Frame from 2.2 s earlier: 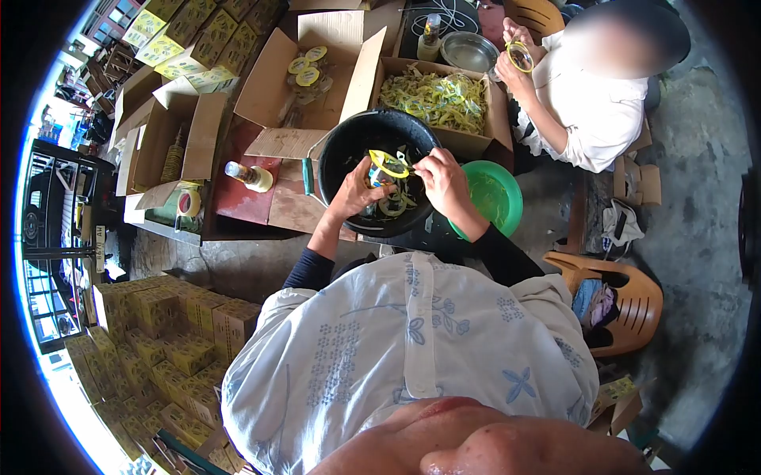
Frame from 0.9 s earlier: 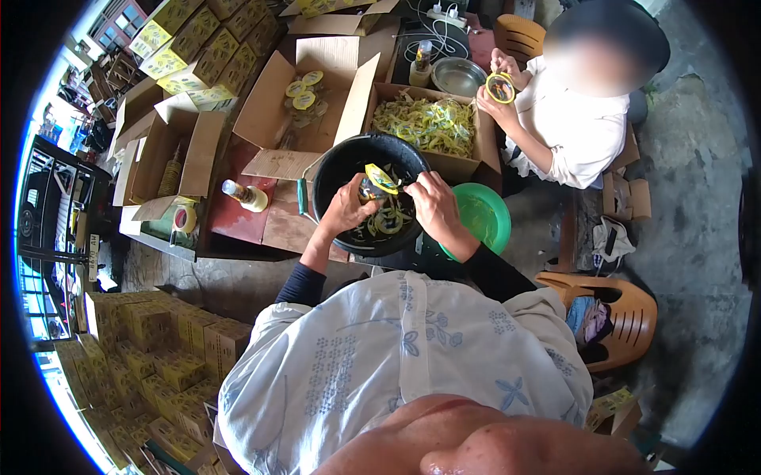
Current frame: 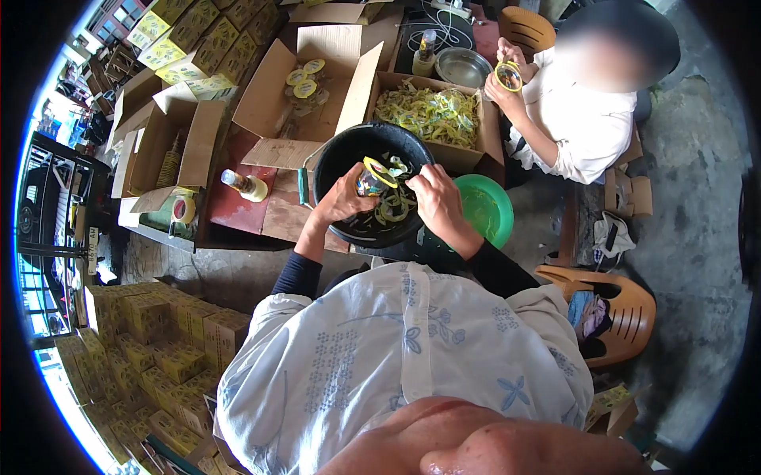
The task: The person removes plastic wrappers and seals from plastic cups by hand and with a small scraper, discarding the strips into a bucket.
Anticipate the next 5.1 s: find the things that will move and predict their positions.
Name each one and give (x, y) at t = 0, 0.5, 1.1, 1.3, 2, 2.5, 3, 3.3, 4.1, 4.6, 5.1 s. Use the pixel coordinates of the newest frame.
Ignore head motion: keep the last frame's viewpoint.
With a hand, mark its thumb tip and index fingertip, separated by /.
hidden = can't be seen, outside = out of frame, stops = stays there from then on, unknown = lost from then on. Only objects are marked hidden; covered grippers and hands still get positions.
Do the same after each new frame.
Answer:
clear plastic cup with yellow rim: (373, 179) (373, 181) (367, 172) (367, 173) (368, 177) (372, 175) (368, 182) (371, 174) (372, 183) (378, 187) (369, 198)
small metal scraper blade: (402, 179) (402, 180) (396, 176) (395, 175) (396, 176) (398, 177) (394, 180) (398, 181) (415, 181) (464, 221) (414, 211)
right hand: (416, 184)/(413, 181) (415, 185)/(412, 181) (413, 182)/(409, 176) (411, 184)/(407, 177) (408, 172)/(406, 170) (414, 184)/(409, 179) (407, 182)/(405, 180) (408, 180)/(408, 178) (425, 181)/(424, 177) (470, 223)/(470, 220) (422, 213)/(419, 207)

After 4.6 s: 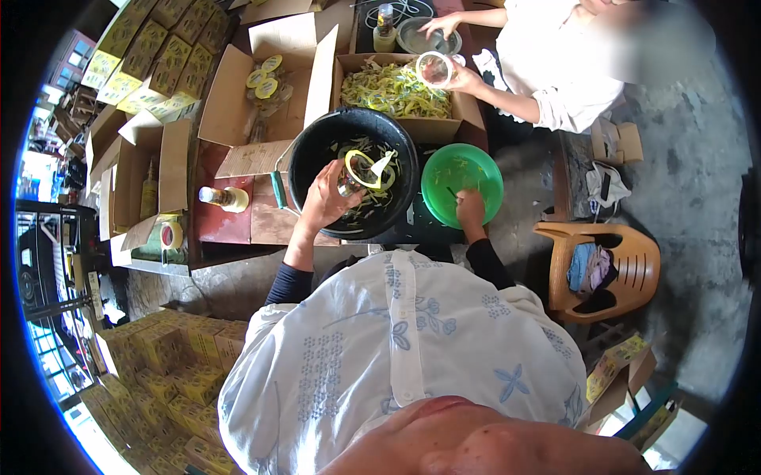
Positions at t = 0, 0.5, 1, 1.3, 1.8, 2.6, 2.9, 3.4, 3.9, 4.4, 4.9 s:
clear plastic cup with yellow rim: (354, 176) (347, 190) (319, 190) (314, 186) (316, 180) (313, 178) (316, 181) (312, 176) (343, 172) (353, 184) (353, 184)
small metal scraper blade: (452, 192) (396, 194) (347, 191) (341, 188) (337, 183) (345, 180) (344, 181) (341, 176) (372, 177) (376, 189) (376, 185)
left hand: (362, 188)/(351, 160) (353, 199)/(336, 170) (326, 204)/(306, 183) (318, 199)/(299, 179) (322, 195)/(303, 170) (322, 190)/(306, 170) (323, 192)/(306, 173) (322, 185)/(301, 168) (357, 183)/(334, 158) (368, 195)/(348, 171) (366, 196)/(345, 171)
right hand: (458, 193)/(459, 191) (405, 195)/(401, 189) (360, 192)/(354, 190) (351, 187)/(350, 184) (348, 181)/(345, 179) (354, 178)/(352, 176) (353, 181)/(354, 180) (349, 176)/(352, 172) (380, 174)/(382, 172) (388, 188)/(388, 184) (383, 189)/(383, 184)

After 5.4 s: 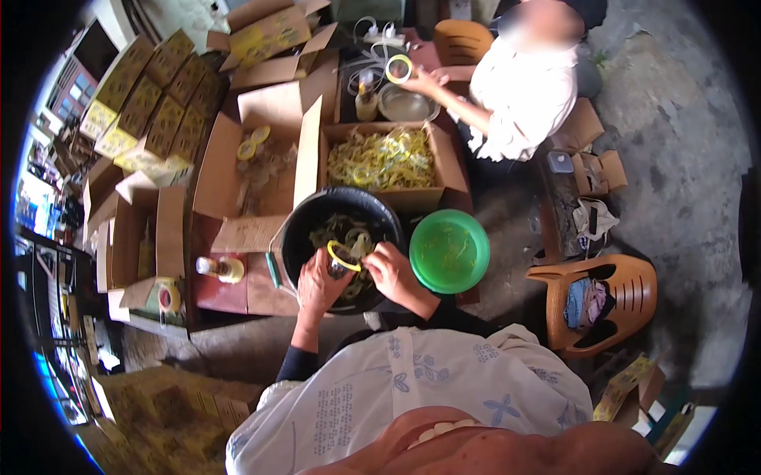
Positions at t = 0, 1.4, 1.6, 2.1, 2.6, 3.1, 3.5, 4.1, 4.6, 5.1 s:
small metal scraper blade: (360, 264) (356, 249) (354, 258) (356, 256) (357, 262) (358, 261) (355, 258) (359, 256) (364, 261) (423, 239)
right hand: (368, 264)/(369, 260) (369, 254)/(362, 250) (371, 261)/(362, 255) (369, 258)/(366, 256) (371, 263)/(364, 258) (369, 257)/(366, 256) (367, 261)/(364, 257) (366, 255)/(364, 253) (374, 258)/(371, 255) (429, 247)/(433, 246)

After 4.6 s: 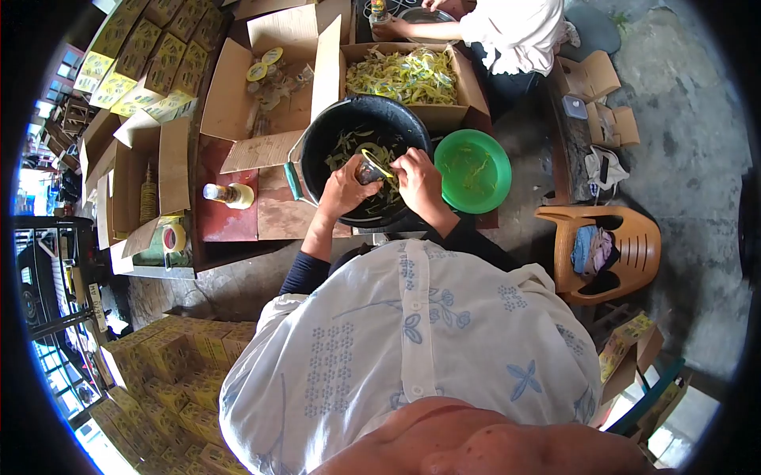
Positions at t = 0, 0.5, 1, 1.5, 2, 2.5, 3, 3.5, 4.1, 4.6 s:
clear plastic cup with yellow rim: (371, 170) (369, 166) (352, 161) (372, 165) (383, 178) (381, 176) (374, 172) (370, 171) (373, 169) (371, 163)
small metal scraper blade: (391, 170) (452, 151) (463, 174) (459, 166) (419, 147) (398, 162) (385, 158) (383, 156) (390, 161) (424, 127)
left hand: (380, 182)/(369, 159) (372, 182)/(355, 147) (366, 172)/(344, 143) (361, 174)/(351, 161) (381, 176)/(369, 175) (389, 175)/(382, 172) (382, 175)/(378, 168) (374, 172)/(371, 165) stops
right hand: (402, 167)/(399, 163) (458, 160)/(462, 158) (468, 178)/(468, 174) (462, 171)/(462, 163) (430, 152)/(431, 146) (403, 165)/(400, 160) (392, 162)/(389, 157) (390, 161)/(387, 155) (396, 162)/(394, 158) (430, 138)/(434, 133)

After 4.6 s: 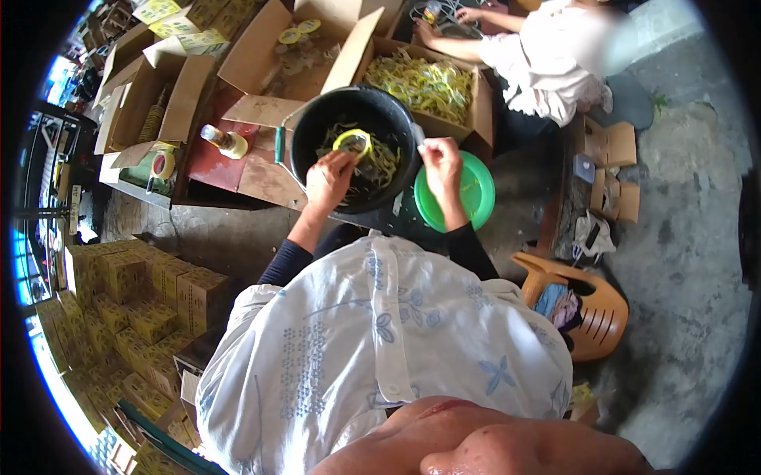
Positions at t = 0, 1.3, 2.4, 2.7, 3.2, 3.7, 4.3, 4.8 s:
small metal scraper blade: (419, 134) (356, 152) (356, 148) (370, 133) (363, 151) (395, 116) (453, 186) (456, 173)
right hand: (420, 147)/(426, 143) (362, 157)/(358, 151) (360, 149)/(359, 144) (373, 140)/(375, 132) (366, 151)/(369, 144) (394, 128)/(399, 129) (452, 186)/(452, 185) (461, 178)/(465, 162)

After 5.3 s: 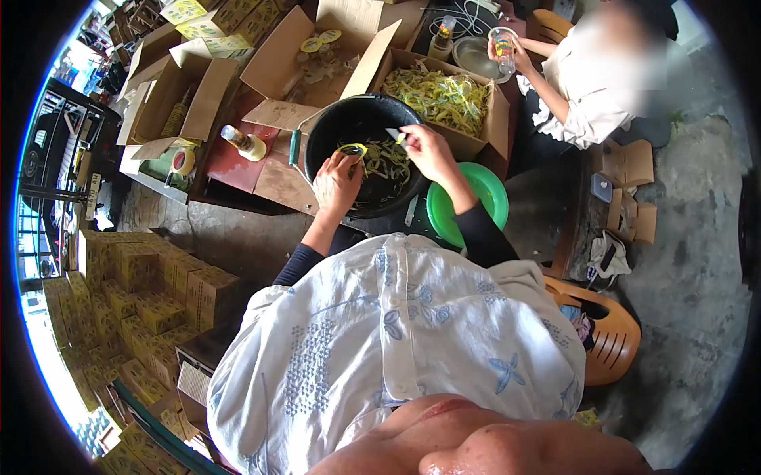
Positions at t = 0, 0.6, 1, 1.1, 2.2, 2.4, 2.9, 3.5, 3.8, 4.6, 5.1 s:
small metal scraper blade: (396, 135) (378, 140) (370, 151) (369, 158) (368, 156) (371, 147) (372, 157) (378, 148) (381, 142) (374, 156) (378, 151)
right hand: (408, 145)/(403, 130) (390, 137)/(387, 135) (382, 155)/(382, 151) (377, 159)/(378, 157) (375, 159)/(374, 157) (379, 152)/(381, 151) (379, 158)/(379, 156) (392, 163)/(391, 161) (392, 149)/(391, 143) (381, 160)/(378, 153) (382, 155)/(384, 152)

